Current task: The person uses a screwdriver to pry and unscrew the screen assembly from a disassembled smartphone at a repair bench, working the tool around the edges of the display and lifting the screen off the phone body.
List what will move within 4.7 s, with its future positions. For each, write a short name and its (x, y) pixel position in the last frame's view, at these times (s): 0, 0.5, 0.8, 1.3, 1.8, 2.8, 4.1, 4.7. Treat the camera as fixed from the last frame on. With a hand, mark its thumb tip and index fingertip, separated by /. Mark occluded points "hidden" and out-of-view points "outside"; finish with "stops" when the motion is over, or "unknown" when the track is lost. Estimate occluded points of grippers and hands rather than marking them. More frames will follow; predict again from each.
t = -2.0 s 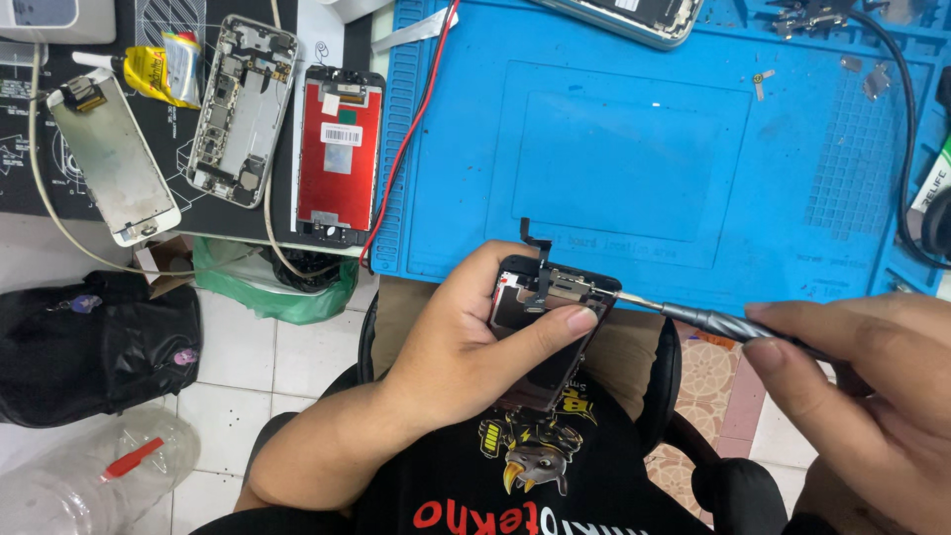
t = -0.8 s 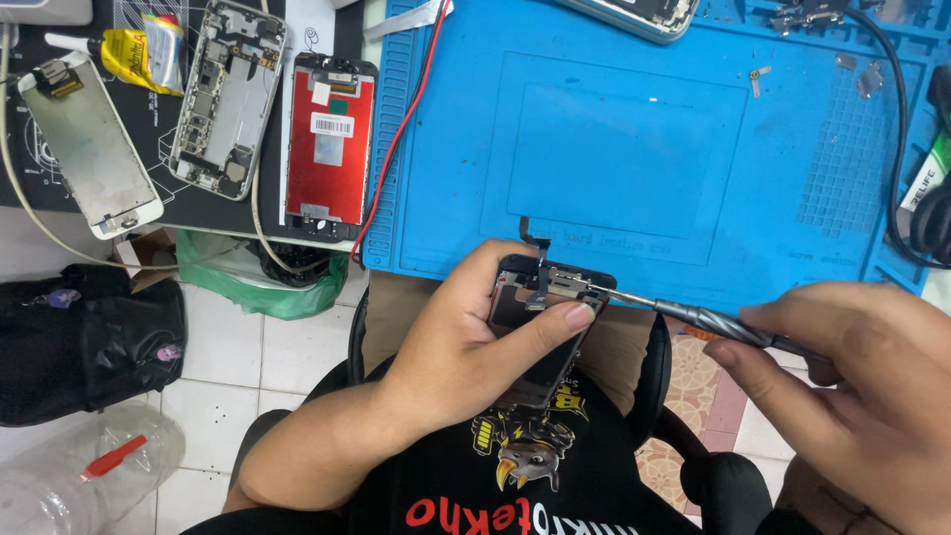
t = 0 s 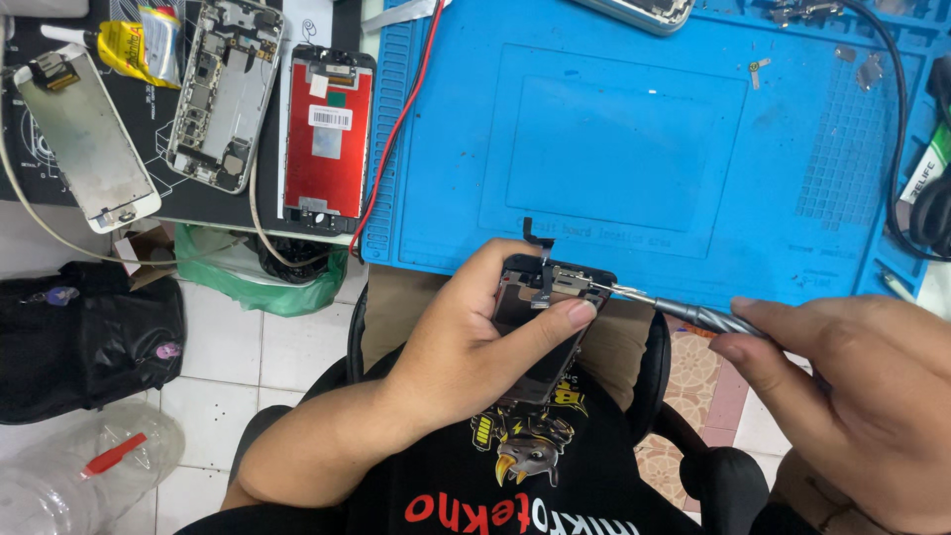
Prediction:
black phone screen assembly with flex cable: (544, 331) (543, 330) (541, 330) (543, 319) (539, 276) (529, 325) (458, 316) (425, 291)
silver precision screwdriver: (713, 320) (712, 320) (713, 318) (721, 309) (776, 295) (711, 341) (687, 275) (640, 249)
left hand: (579, 315)/(566, 271) (578, 311)/(566, 270) (578, 313)/(564, 271) (577, 298)/(563, 255) (556, 246)/(538, 195) (556, 320)/(534, 284) (481, 284)/(462, 273) (443, 271)/(389, 201)
right hand: (724, 358)/(753, 317) (726, 358)/(756, 319) (722, 354)/(762, 313) (733, 338)/(786, 306) (794, 339)/(828, 329) (741, 422)/(748, 377) (705, 293)/(733, 270) (650, 261)/(673, 243)

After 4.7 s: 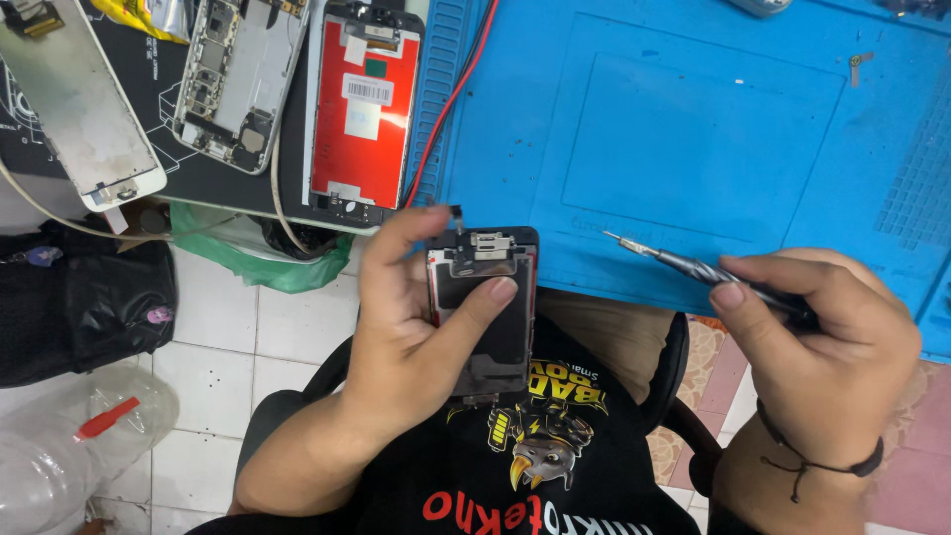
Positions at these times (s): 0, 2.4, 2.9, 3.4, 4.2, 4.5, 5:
black phone screen assembly with flex cable: (483, 315) (411, 265) (418, 257) (431, 250) (454, 255) (463, 255) (467, 255)
silver precision screwdriver: (706, 273) hidden hidden hidden (712, 326) (693, 330) (689, 326)
left hand: (501, 292)/(448, 213) (416, 237)/(408, 207) (432, 230)/(428, 198) (445, 229)/(442, 194) (462, 225)/(464, 193) (464, 226)/(468, 193) (470, 227)/(476, 196)

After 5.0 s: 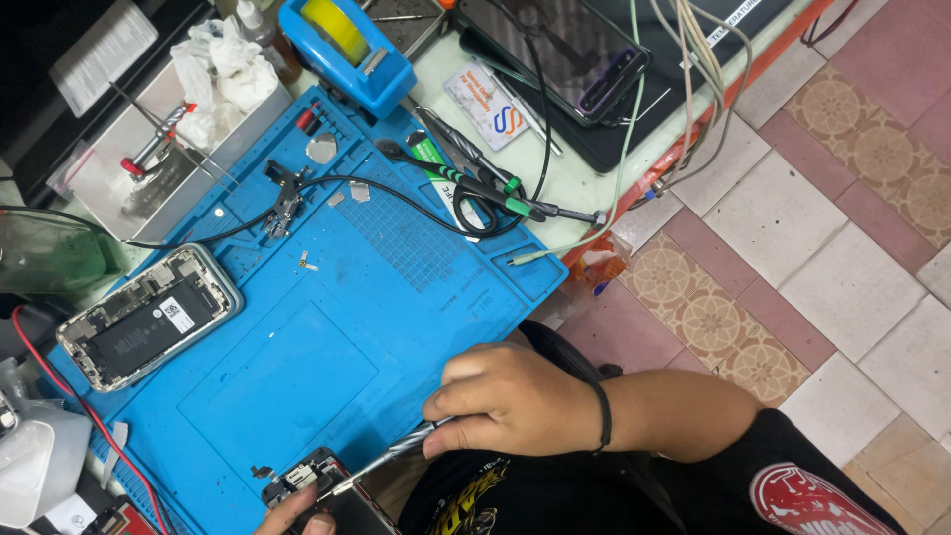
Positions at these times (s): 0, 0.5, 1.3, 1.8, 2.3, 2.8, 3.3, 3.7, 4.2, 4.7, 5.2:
black phone screen assembly with flex cable: (336, 501) (345, 514) outside (346, 527) (343, 528) (344, 516) (342, 511) (350, 504) (349, 502) (345, 497) (342, 496)
silver precision screwdriver: (407, 443) (428, 342) (419, 331) (419, 331) (419, 331) (419, 331) (413, 335) stops
left hand: (318, 484)/(301, 465) (334, 507)/(319, 483) outside/(313, 517) (328, 519)/(315, 498) (322, 515)/(313, 495) (326, 507)/(314, 495) (332, 498)/(316, 495) (337, 492)/(326, 490) (337, 493)/(326, 487) (334, 484)/(323, 478) (332, 481)/(322, 474)
right hand: (434, 461)/(433, 427) (461, 360)/(468, 336) (576, 139)/(589, 100) (577, 95)/(592, 31) (618, 18)/outside (609, 128)/(602, 111) (426, 380)/(411, 340) (417, 355)/(409, 325) (415, 350)/(409, 329) (415, 348)/(412, 328) (418, 345)/(416, 325)

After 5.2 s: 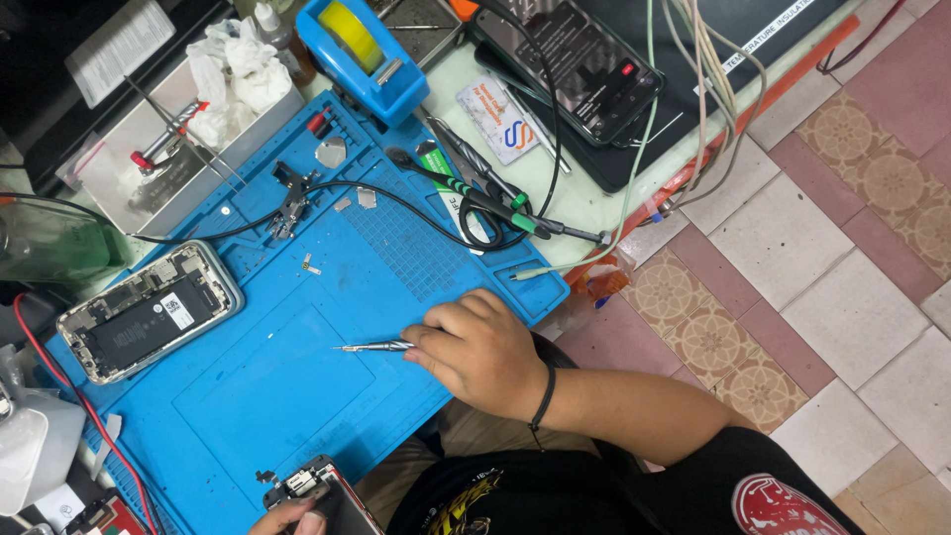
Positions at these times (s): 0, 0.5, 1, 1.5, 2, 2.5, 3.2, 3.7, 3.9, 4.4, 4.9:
black phone screen assembly with flex cable: (327, 502) (325, 501) (325, 497) (327, 497) (327, 498) (331, 511) (327, 528) (332, 513) (342, 507) (342, 517) (342, 521)
silver precision screwdriver: (401, 346) (400, 346) (402, 342) (403, 341) (405, 341) (410, 336) (477, 336) (497, 384) (512, 364) (518, 343) (513, 361)
left hand: (318, 487)/(308, 479) (316, 486)/(307, 478) (316, 480)/(308, 474) (316, 476)/(309, 469) (318, 484)/(310, 477) (323, 497)/(314, 517) (336, 500)/(324, 473) (358, 490)/(341, 469) (351, 476)/(329, 477) (331, 490)/(265, 433) (335, 499)/(323, 473)
right hand: (410, 363)/(409, 342) (412, 358)/(412, 339) (415, 356)/(423, 338) (417, 355)/(421, 336) (416, 353)/(421, 336) (414, 351)/(416, 336) (464, 352)/(456, 346) (475, 407)/(468, 393) (489, 387)/(481, 373) (492, 373)/(479, 350) (489, 404)/(457, 364)

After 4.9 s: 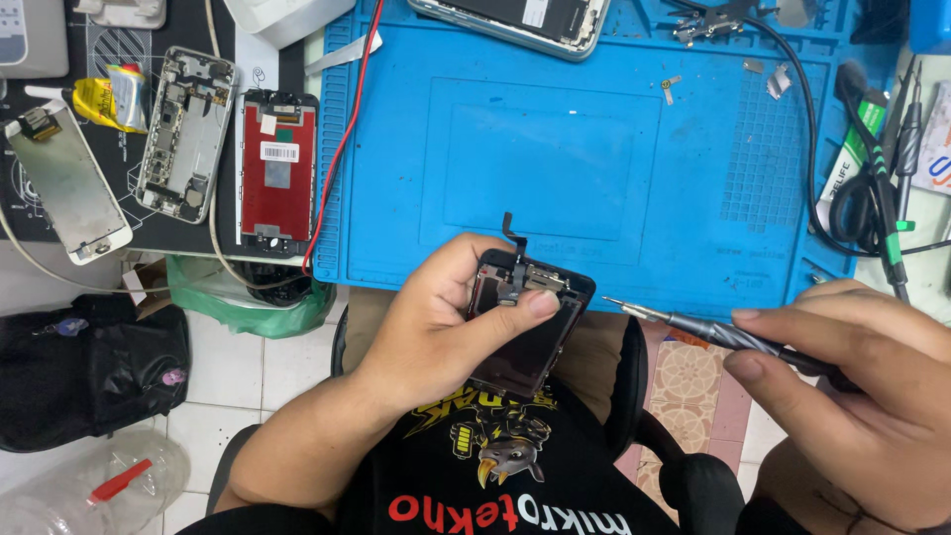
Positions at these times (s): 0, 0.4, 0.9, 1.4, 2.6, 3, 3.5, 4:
black phone screen assembly with flex cable: (523, 325) (506, 319) (496, 319) (498, 305) (506, 335) stops
silver precision screwdriver: (724, 336) (701, 315) (672, 314) (674, 325) (648, 371) (648, 371) (649, 376) (641, 374)
left hand: (540, 306)/(531, 274) (522, 285)/(514, 245) (518, 286)/(510, 257) (525, 310)/(503, 280) (537, 335)/(504, 309) (537, 338)/(510, 311) (540, 345)/(517, 319) (541, 347)/(515, 321)
right hand: (732, 359)/(753, 307) (711, 345)/(733, 296) (679, 351)/(702, 300) (676, 348)/(712, 301) (645, 389)/(683, 356) (640, 387)/(680, 355) (644, 392)/(679, 359) (631, 389)/(668, 369)

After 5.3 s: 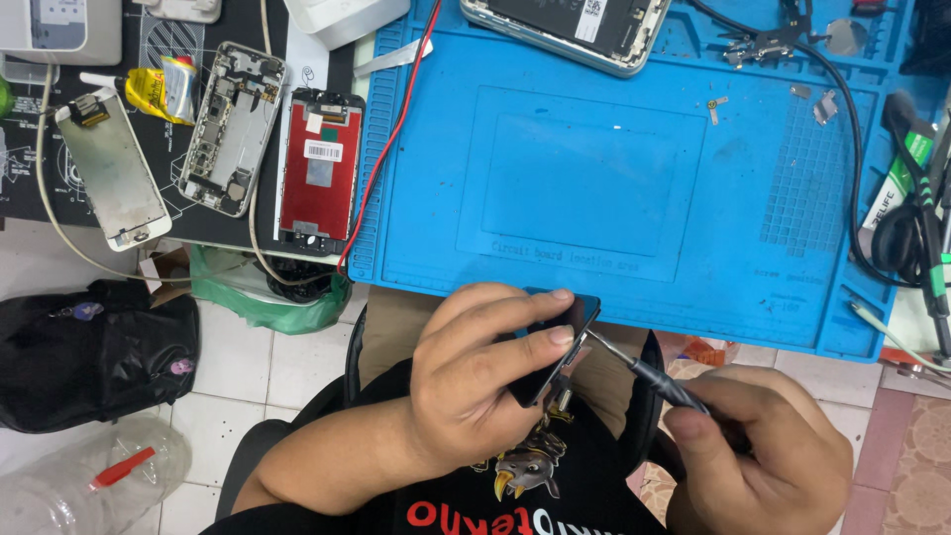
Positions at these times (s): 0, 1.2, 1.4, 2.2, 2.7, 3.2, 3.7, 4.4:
black phone screen assembly with flex cable: (547, 346) (539, 346) (540, 347) (356, 315) (362, 323) (342, 322) (339, 313) (376, 316)
silver precision screwdriver: (669, 389) (658, 388) (662, 394) (561, 267) (548, 285) (508, 248) (507, 245) (541, 309)
left hand: (580, 358)/(562, 330) (569, 359)/(556, 331) (566, 356)/(550, 327) (360, 274)/(330, 251) (381, 289)/(370, 260) (360, 292)/(341, 276) (356, 289)/(348, 296) (408, 304)/(413, 269)
right hand: (670, 396)/(700, 385) (657, 399)/(685, 386) (648, 408)/(673, 382) (563, 285)/(569, 249) (552, 306)/(566, 275) (509, 260)/(517, 236) (509, 263)/(518, 238) (548, 327)/(555, 294)

